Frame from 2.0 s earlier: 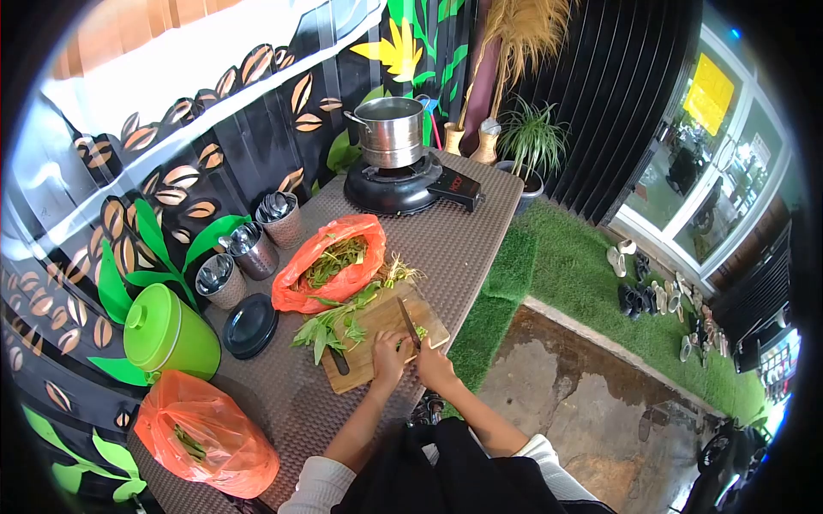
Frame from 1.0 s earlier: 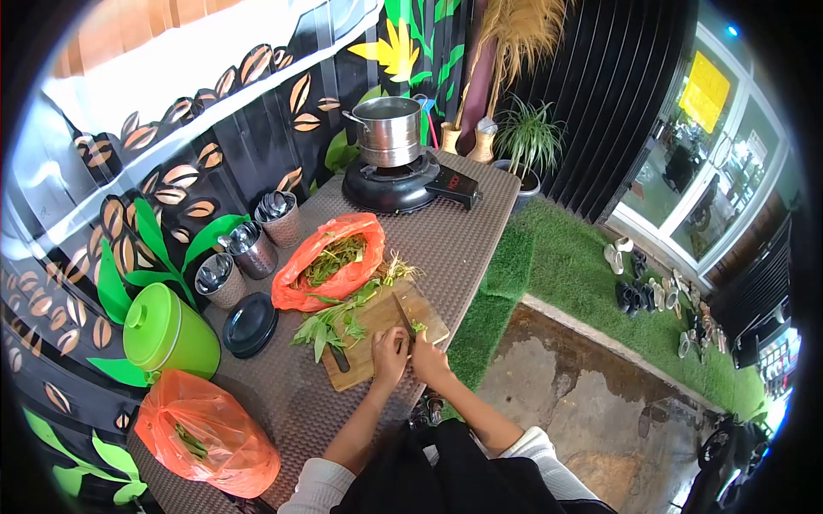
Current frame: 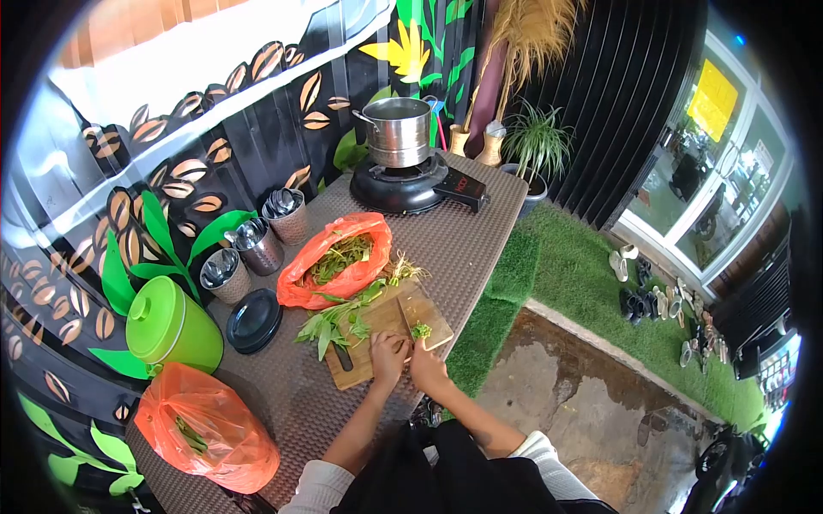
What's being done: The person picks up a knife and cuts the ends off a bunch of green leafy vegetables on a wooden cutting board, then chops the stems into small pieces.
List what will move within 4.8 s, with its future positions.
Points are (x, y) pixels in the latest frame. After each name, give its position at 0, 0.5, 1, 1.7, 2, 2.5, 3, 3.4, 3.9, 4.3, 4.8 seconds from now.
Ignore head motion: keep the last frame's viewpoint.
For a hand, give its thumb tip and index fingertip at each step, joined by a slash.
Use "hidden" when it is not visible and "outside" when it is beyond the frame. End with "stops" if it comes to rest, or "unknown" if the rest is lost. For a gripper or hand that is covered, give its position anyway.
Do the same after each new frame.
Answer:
short green vegetable stem: (397, 346) (396, 347) (395, 347) (394, 348) (395, 340) (392, 339) (359, 331) hidden hidden hidden hidden
leafy green sprig: hidden hidden hidden hidden hidden hidden hidden hidden (385, 282) (408, 307) (388, 347)
left hand: (407, 339)/(405, 335) (404, 339)/(403, 336) (403, 340)/(398, 330) (403, 341)/(397, 333) (407, 334)/(400, 325) (404, 332)/(399, 327) (355, 332)/(356, 322) (385, 304)/(387, 298) (386, 291)/(383, 287) (395, 298)/(392, 301) (393, 322)/(393, 322)
right hand: (414, 355)/(421, 343) (413, 351)/(422, 339) (412, 347)/(419, 335) (413, 352)/(420, 342) (418, 348)/(426, 340) (416, 346)/(422, 334) (417, 345)/(424, 333) (417, 346)/(424, 337) (417, 346)/(425, 337) (417, 346)/(426, 339) (421, 340)/(430, 334)

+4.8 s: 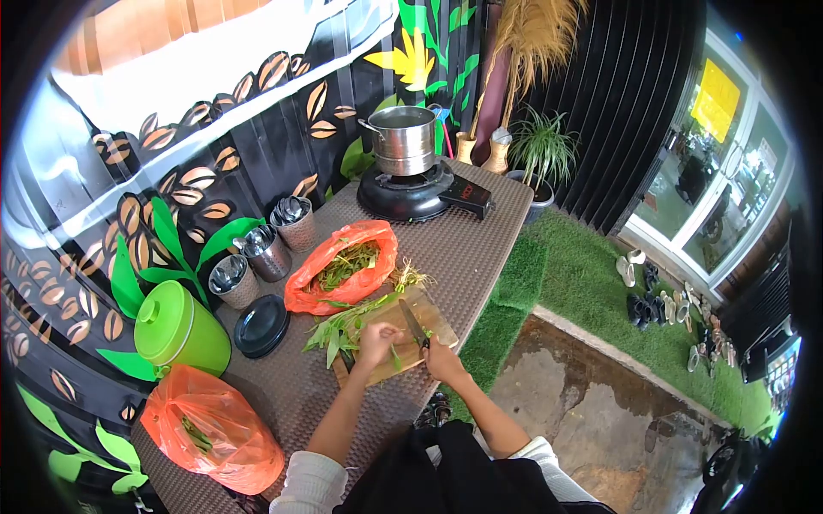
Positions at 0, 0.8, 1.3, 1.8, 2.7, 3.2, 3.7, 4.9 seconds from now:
left hand: (398, 328)/(398, 328) (411, 336)/(408, 335) stops

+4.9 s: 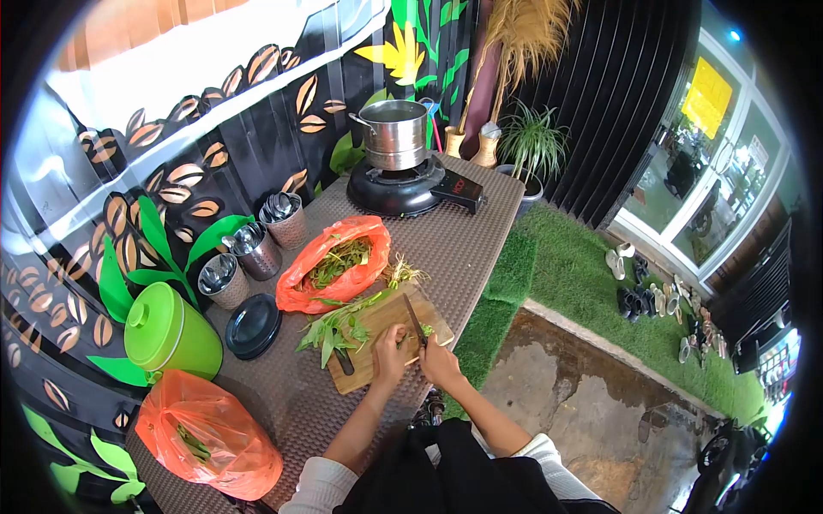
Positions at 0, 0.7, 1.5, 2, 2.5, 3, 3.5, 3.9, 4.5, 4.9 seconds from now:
kitchen knife: (415, 320) (413, 322) (410, 324) (408, 317) (407, 317) (407, 322) (403, 324) (403, 326) (399, 321) (410, 321)

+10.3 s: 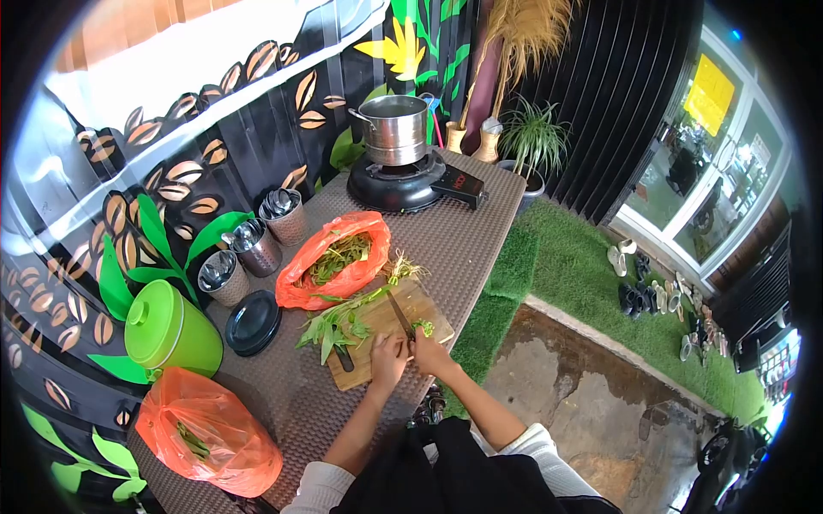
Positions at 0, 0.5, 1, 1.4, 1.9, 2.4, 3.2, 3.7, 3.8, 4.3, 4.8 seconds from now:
leafy green sprig: (397, 347) (393, 344) (393, 347) (391, 349) (406, 332) hidden hidden hidden hidden hidden hidden
small bundle of green stem pieces: hidden hidden hidden hidden hidden (363, 331) (375, 333) (377, 334) (378, 333) (396, 336) (397, 337)
left hand: (403, 338)/(401, 334) (401, 338)/(396, 331) (400, 338)/(399, 331) (399, 339)/(397, 332) (406, 329)/(407, 323) (370, 334)/(363, 326) (386, 332)/(377, 320) (384, 332)/(378, 320) (385, 331)/(382, 321) (404, 330)/(400, 327) (403, 331)/(401, 327)

